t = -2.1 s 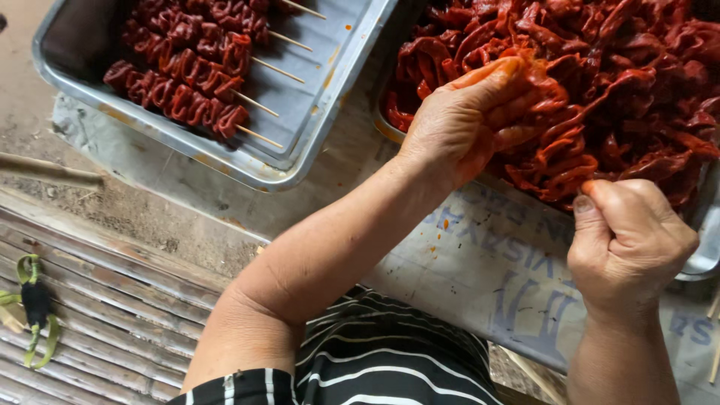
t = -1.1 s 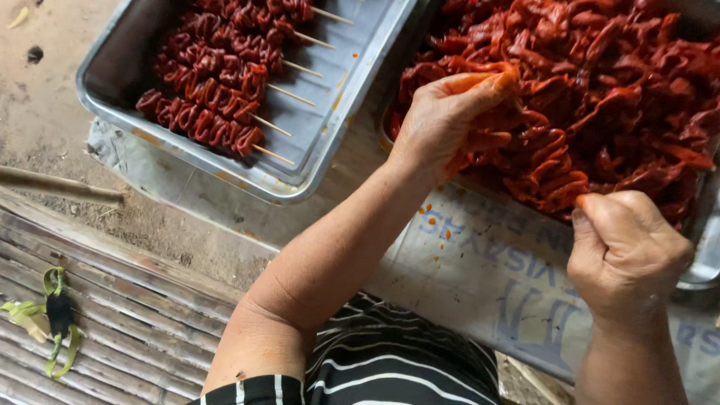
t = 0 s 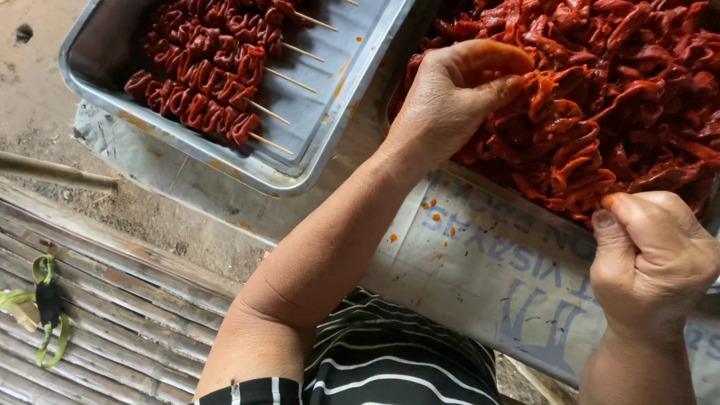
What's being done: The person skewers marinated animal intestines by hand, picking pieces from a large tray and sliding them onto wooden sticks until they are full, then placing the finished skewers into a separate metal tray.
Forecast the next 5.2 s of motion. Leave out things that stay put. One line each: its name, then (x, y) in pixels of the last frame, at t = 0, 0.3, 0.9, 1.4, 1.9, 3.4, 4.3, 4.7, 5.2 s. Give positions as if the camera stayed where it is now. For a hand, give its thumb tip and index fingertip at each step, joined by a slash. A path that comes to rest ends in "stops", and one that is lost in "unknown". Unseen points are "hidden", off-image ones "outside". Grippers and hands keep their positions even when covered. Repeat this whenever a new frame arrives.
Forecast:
wooden skewer with red intestines: (565, 144) (567, 140) (553, 147) (554, 146) (585, 124) (556, 135) (547, 142) stops
left hand: (526, 82)/(532, 63) (528, 87)/(537, 58) (522, 77)/(521, 62) (532, 83)/(541, 63) (514, 77)/(529, 83) (525, 65)/(534, 47) (511, 70)/(509, 55) (511, 72)/(519, 58) (522, 75)/(538, 65)
right hand: (602, 206)/(604, 210) (603, 206)/(604, 206) (591, 203)/(597, 207) (586, 204)/(588, 205) (604, 196)/(606, 194) (588, 197)/(593, 201) (583, 202)/(584, 199) (574, 203)/(578, 201) (577, 205)/(578, 203)

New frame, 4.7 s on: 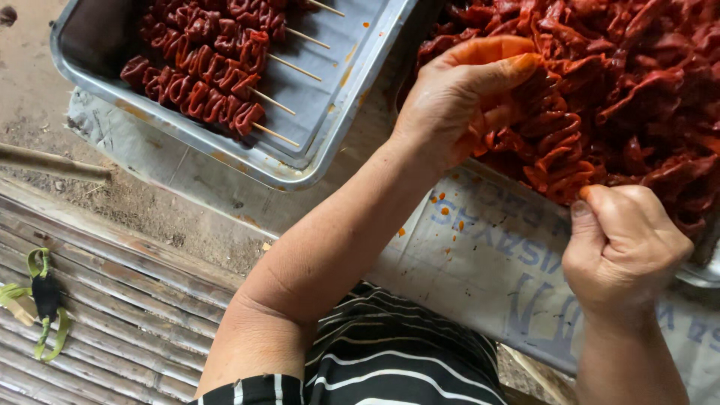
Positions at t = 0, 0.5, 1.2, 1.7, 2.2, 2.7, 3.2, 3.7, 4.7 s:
wooden skewer with red intestines: (556, 135) (561, 133) (570, 132) (567, 134) (562, 131) (580, 112) (575, 115) (563, 114) (554, 139)
left hand: (521, 59)/(529, 44) (533, 62)/(550, 51) (559, 111)/(569, 92) (555, 101)/(563, 92) (536, 75)/(550, 70) (573, 132)/(586, 116) (578, 146)/(581, 118) (565, 148)/(570, 122) (530, 98)/(543, 88)
right hand: (582, 197)/(587, 195) (586, 199)/(587, 197) (591, 197)/(593, 193) (587, 195)/(592, 193) (582, 193)/(587, 193) (595, 188)/(600, 188) (597, 196)/(602, 187) (590, 188)/(595, 186) (584, 190)/(586, 189)

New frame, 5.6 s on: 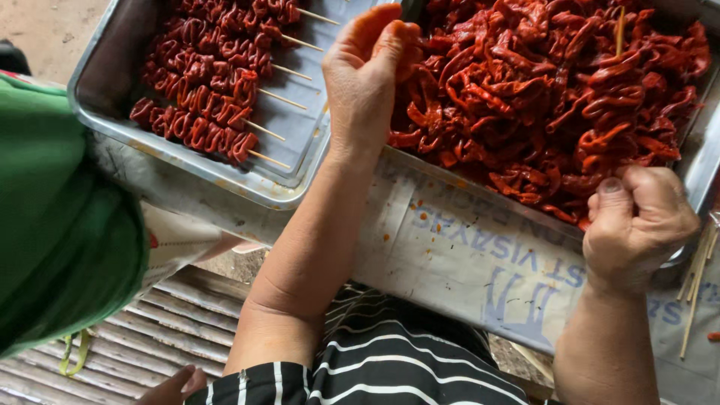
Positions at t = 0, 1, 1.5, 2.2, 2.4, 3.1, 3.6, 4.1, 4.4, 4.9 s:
wooden skewer with red intestines: (611, 113) (557, 115) (576, 112) (605, 99) (592, 99) (531, 140) (531, 144) (528, 133) (532, 135) (539, 126)
red marinated intestine strip: hidden hidden (469, 118) (561, 32) (511, 34) (488, 74) (496, 82) (503, 81) (508, 81) (510, 72)
left hand: (401, 27)/(404, 10) (455, 75)/(455, 63) (447, 90)/(450, 79) (536, 23)/(540, 30) (513, 43)/(516, 20) (478, 74)/(478, 52) (483, 78)/(487, 60) (478, 71)/(494, 65) (510, 87)/(514, 82) (476, 60)/(481, 41)
right hand: (612, 175)/(604, 187) (579, 178)/(580, 181) (596, 176)/(591, 180) (618, 175)/(610, 179) (609, 179)/(603, 180) (564, 188)/(570, 190) (561, 186)/(568, 189) (562, 186)/(569, 187) (564, 189)/(568, 190) (570, 191)/(573, 191)

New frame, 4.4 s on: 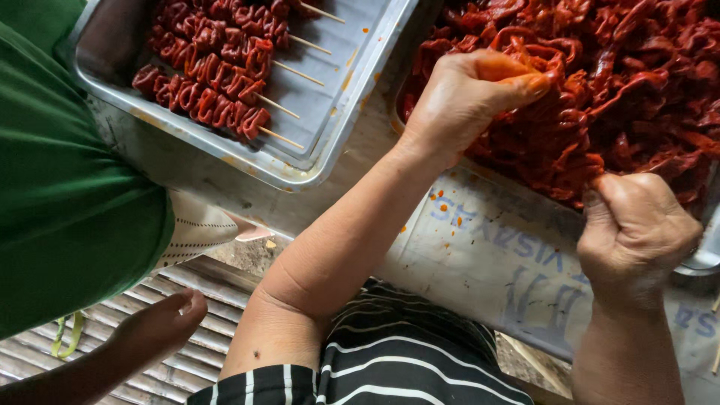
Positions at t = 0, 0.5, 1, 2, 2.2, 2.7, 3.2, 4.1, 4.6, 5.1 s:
wooden skewer with red intestines: (562, 129) (571, 119) (565, 122) (565, 120) (561, 124) (550, 126) (552, 120) (556, 119) (577, 119) (575, 117)
red marinated intestine strip: (542, 70) (544, 61) (541, 62) (542, 69) (536, 72) (523, 75) (531, 70) (543, 75) (553, 66) (553, 66)
left hand: (544, 76)/(547, 71) (509, 46)/(514, 27) (521, 50)/(521, 27) (522, 72)/(531, 51) (513, 82)/(529, 52) (512, 43)/(513, 31) (514, 45)/(517, 33) (513, 53)/(525, 49) (519, 86)/(537, 46) (520, 80)/(543, 46)
right hand: (591, 187)/(596, 189) (597, 190)/(600, 190) (596, 188)/(603, 191) (604, 188)/(605, 192) (601, 188)/(603, 195) (600, 198)/(602, 191) (597, 194)/(600, 190) (592, 184)/(591, 186) (603, 191)/(601, 192) (606, 192)/(605, 192)

